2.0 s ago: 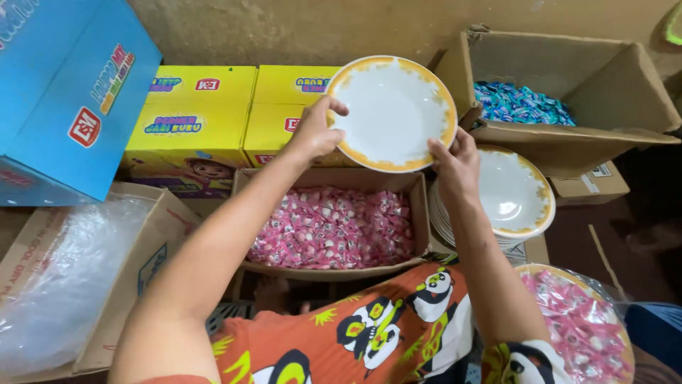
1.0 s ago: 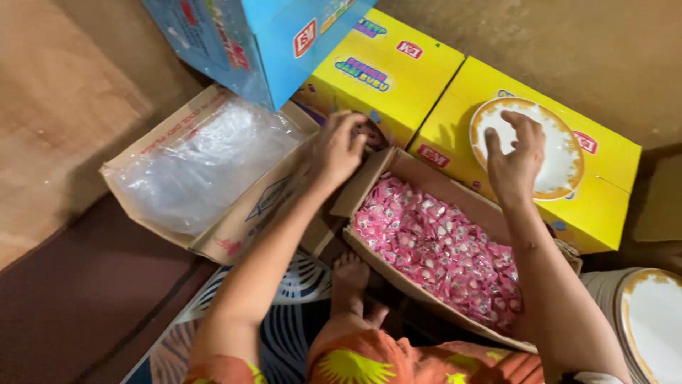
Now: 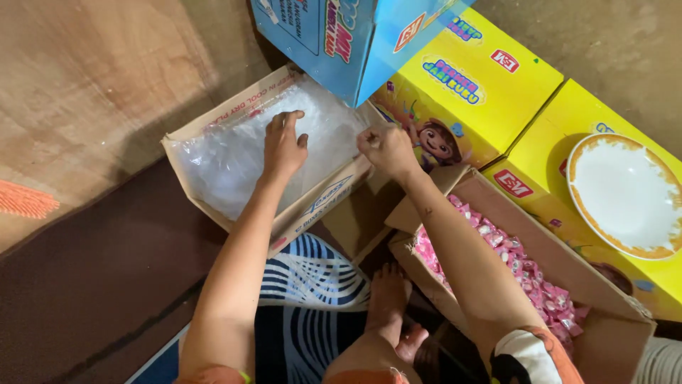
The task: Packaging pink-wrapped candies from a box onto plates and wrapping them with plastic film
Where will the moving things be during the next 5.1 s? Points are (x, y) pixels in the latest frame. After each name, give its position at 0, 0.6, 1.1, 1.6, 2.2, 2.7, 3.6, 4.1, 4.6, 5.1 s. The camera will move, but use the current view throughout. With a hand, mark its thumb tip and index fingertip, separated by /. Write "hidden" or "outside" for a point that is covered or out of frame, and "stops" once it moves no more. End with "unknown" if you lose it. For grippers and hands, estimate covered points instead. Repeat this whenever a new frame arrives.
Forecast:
clear plastic bag: (288, 144) (447, 163) (486, 218) outside outside (670, 242) (666, 220) (636, 226) (661, 233) (681, 226)
left hand: (304, 137)/(301, 115) (428, 192)/(433, 152) (485, 219)/(511, 227) outside (659, 301)/(661, 235) (571, 214)/(596, 216) (545, 201)/(555, 202) (539, 202)/(541, 189) (562, 208)/(594, 202) (574, 215)/(608, 240)
right hand: (357, 143)/(358, 139) (510, 191)/(517, 179) (574, 260)/(574, 222) outside outside outside outside (675, 283)/(670, 272) (678, 302)/outside outside

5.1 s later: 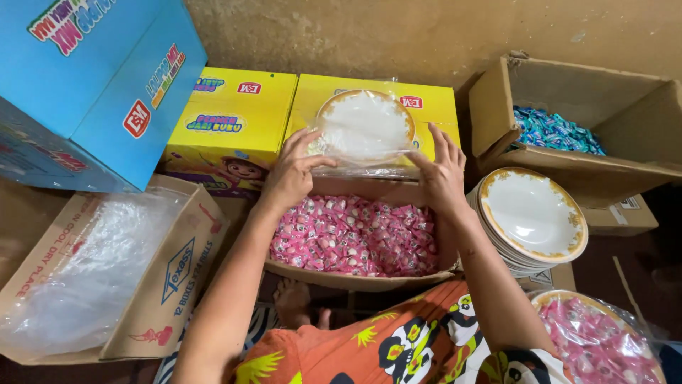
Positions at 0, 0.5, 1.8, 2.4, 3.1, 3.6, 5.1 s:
white plate with gold rim: (365, 127) (365, 127) (367, 185) (396, 158) (382, 132) (375, 123) (372, 127)
clear plastic bag: (362, 133) (342, 111) (358, 126) (393, 142) (385, 144) (375, 150) (378, 149)
left hand: (305, 167)/(330, 169) (297, 132)/(302, 108) (319, 166)/(323, 140) (356, 198)/(371, 175) (346, 197)/(351, 161) (332, 193)/(334, 158) (335, 165)/(339, 151)
right hand: (425, 168)/(404, 155) (424, 139)/(429, 127) (411, 176)/(413, 150) (405, 173)/(426, 177) (351, 170)/(354, 159) (356, 184)/(363, 168) (417, 192)/(420, 183)

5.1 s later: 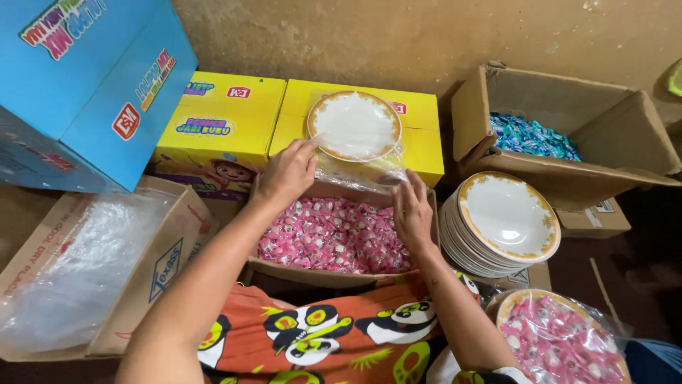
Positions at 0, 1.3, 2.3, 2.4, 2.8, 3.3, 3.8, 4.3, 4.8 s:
white plate with gold rim: (354, 126) (354, 126) (354, 126) (354, 126) (354, 126) (357, 141) (358, 143) (357, 137) (357, 137)
left hand: (316, 161)/(320, 148) (312, 171)/(318, 155) (306, 143)/(300, 137) (304, 140)/(300, 139) (319, 149)/(322, 148) (330, 167)/(333, 158) (334, 165)/(340, 119) (314, 160)/(321, 145) (302, 247)/(307, 236)
right hand: (394, 188)/(398, 180) (394, 187)/(398, 180) (399, 152)/(406, 147) (399, 152)/(403, 147) (398, 176)/(407, 156) (402, 174)/(392, 168) (374, 173)/(384, 132) (396, 172)/(395, 156) (376, 261)/(375, 255)

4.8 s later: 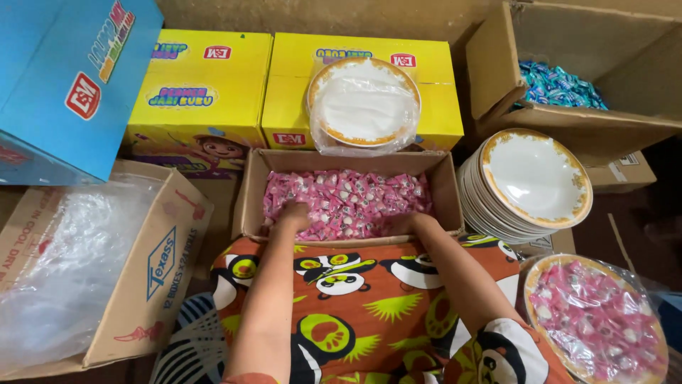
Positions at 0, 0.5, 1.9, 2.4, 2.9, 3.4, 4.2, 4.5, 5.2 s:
pink-wrapped candy: hidden (321, 199) (361, 127) stops
pink-wrapped candy: hidden hidden hidden hidden (323, 207) (329, 198) (349, 109) stops
pink-wrapped candy: hidden hidden hidden hidden (389, 201) (387, 194) (366, 110) stops
left hand: (308, 228)/(312, 216) (332, 202)/(325, 181) (311, 177)/(324, 173) (340, 239)/(341, 233) (327, 187)/(333, 194) (329, 204)/(333, 180) (333, 211)/(337, 198) (335, 234)/(340, 232) (333, 213)/(333, 190)
right hand: (388, 238)/(386, 231) (383, 209)/(376, 203) (419, 165)/(408, 164) (380, 236)/(374, 231) (390, 190)/(381, 192) (400, 193)/(384, 181) (386, 210)/(377, 201) (379, 237)/(374, 233) (386, 180)/(378, 187)

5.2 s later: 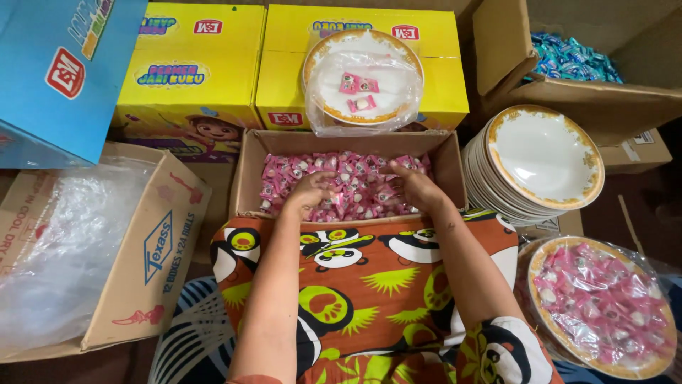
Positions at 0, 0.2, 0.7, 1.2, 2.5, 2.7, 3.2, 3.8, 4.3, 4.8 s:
left hand: (333, 195)/(332, 172) (333, 186)/(333, 166) (342, 117)/(346, 107) (343, 223)/(349, 212) (345, 104)/(347, 75) (340, 153)/(350, 147) (336, 221)/(343, 214) (316, 152)/(326, 159) (337, 170)/(344, 161) (333, 154)/(343, 150)
right hand: (387, 160)/(379, 168) (388, 183)/(383, 176) (415, 112)/(406, 103) (384, 220)/(381, 214) (394, 95)/(385, 86) (397, 145)/(393, 153) (387, 216)/(381, 213) (417, 139)/(380, 155) (400, 175)/(386, 158) (396, 151)/(387, 142)

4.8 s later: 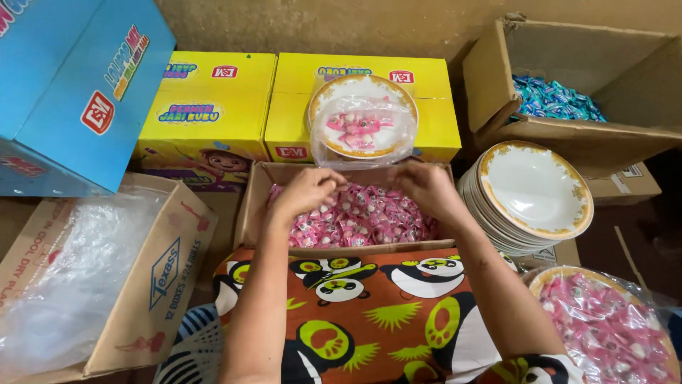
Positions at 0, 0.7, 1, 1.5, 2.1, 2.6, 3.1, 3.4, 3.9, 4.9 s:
left hand: (337, 189)/(347, 186) (347, 236)/(345, 232) (327, 213)/(328, 203) (334, 220)/(339, 202) (326, 201)/(342, 199) (342, 257)/(346, 250) (333, 205)/(338, 214) (345, 226)/(351, 214) (331, 180)/(345, 173) (352, 248)/(348, 232)
right hand: (396, 188)/(387, 179) (379, 235)/(373, 231) (377, 207)/(372, 203) (395, 209)/(382, 196) (409, 179)/(402, 179) (384, 261)/(375, 254) (380, 201)/(373, 214) (392, 227)/(377, 214) (406, 170)/(396, 168) (373, 258)/(374, 247)

